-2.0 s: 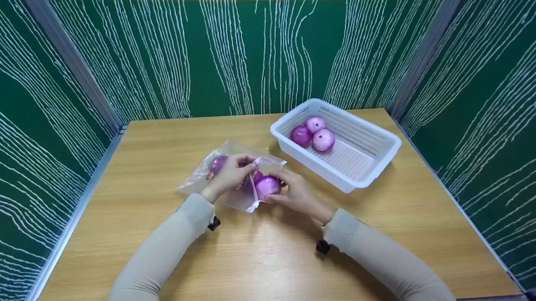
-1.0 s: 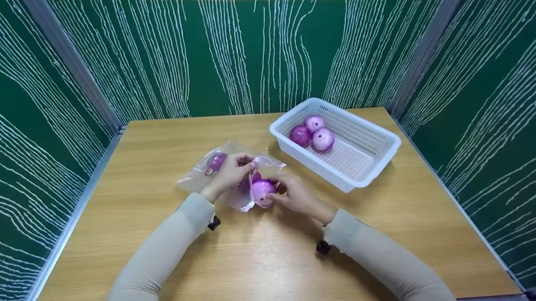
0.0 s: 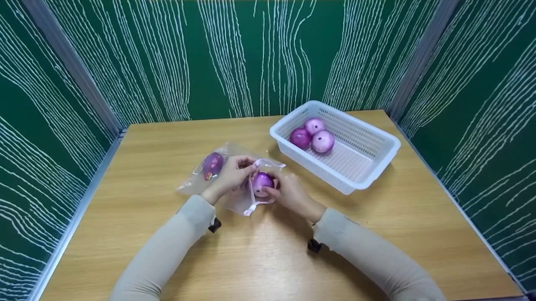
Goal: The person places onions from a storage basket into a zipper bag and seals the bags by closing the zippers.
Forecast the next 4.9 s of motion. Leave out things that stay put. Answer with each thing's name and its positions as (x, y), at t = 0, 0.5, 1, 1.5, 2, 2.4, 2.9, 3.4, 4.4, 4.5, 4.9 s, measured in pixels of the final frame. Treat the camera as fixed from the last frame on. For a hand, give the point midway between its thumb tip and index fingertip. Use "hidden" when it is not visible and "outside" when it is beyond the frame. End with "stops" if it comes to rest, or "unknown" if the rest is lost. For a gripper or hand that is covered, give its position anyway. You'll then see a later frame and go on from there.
right hand: (274, 179) (272, 177) (274, 179) (282, 174) (293, 164) (299, 153) (308, 143) (315, 138) (320, 127) (321, 127) (325, 126)

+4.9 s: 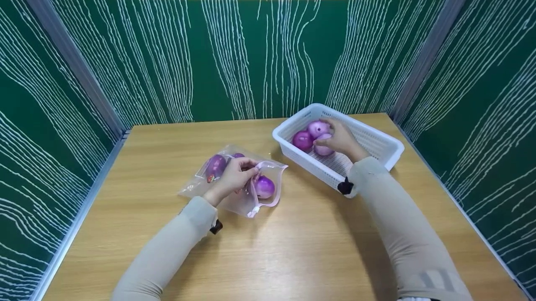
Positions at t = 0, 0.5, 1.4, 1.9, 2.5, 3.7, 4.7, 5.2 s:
pale purple onion: (324, 145) (324, 145) (324, 144) (324, 143) (326, 146) (324, 133) (318, 135) (313, 144)
right hand: (328, 129) (329, 128) (331, 132) (332, 137) (334, 146) (332, 133) (327, 136) (322, 144)

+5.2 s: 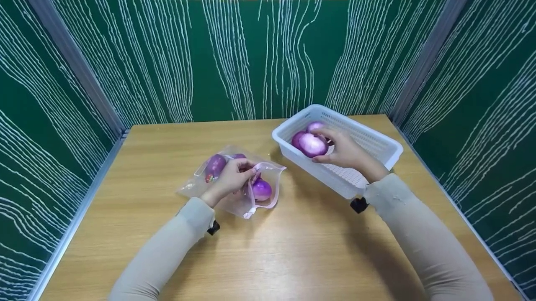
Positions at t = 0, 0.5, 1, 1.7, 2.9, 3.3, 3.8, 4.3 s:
pale purple onion: (313, 145) (306, 155) (299, 168) (287, 184) (271, 198) (268, 195) (265, 193) (264, 193)
right hand: (322, 144) (315, 156) (309, 168) (296, 185) (281, 198) (277, 196) (274, 192) (274, 191)

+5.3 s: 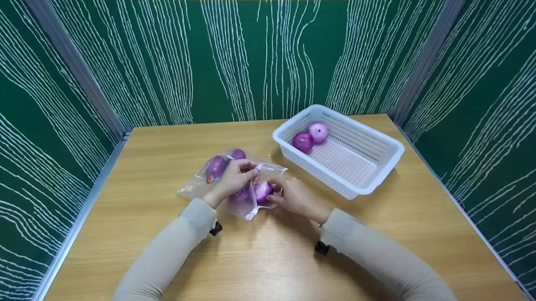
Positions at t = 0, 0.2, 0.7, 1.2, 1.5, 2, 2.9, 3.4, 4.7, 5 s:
white plastic basket: (338, 151) (338, 151) (338, 151) (338, 151) (338, 151) (338, 151) (338, 152) (339, 154) (341, 162) (341, 161)
right hand: (277, 189) (275, 189) (271, 186) (282, 174) (292, 164) (308, 154) (315, 156) (317, 160) (320, 166) (320, 157)

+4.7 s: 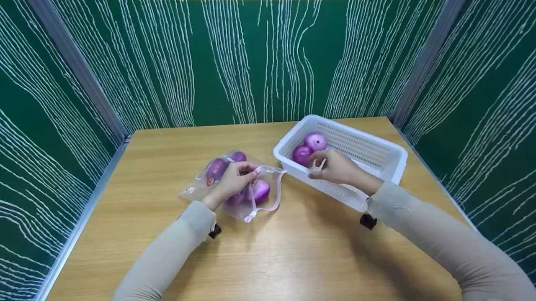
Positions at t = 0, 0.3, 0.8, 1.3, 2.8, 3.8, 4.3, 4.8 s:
right hand: (319, 168) (320, 159) (324, 145) (322, 140) (315, 154) (319, 158) (323, 162) (326, 157)

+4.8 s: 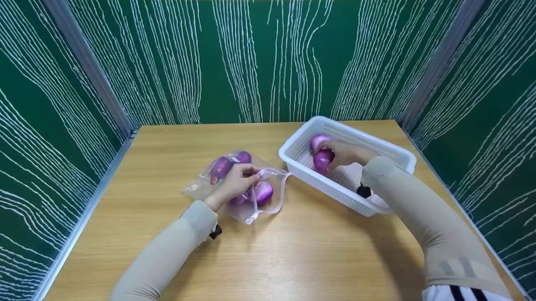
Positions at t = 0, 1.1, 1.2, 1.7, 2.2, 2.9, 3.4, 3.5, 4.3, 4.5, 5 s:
dark purple onion: (324, 161) (324, 145) (324, 145) (319, 150) (307, 160) (290, 183) (283, 196) (282, 197) (273, 199) stops
right hand: (332, 159) (334, 142) (334, 143) (327, 149) (316, 159) (299, 182) (291, 194) (290, 195) (281, 196) stops

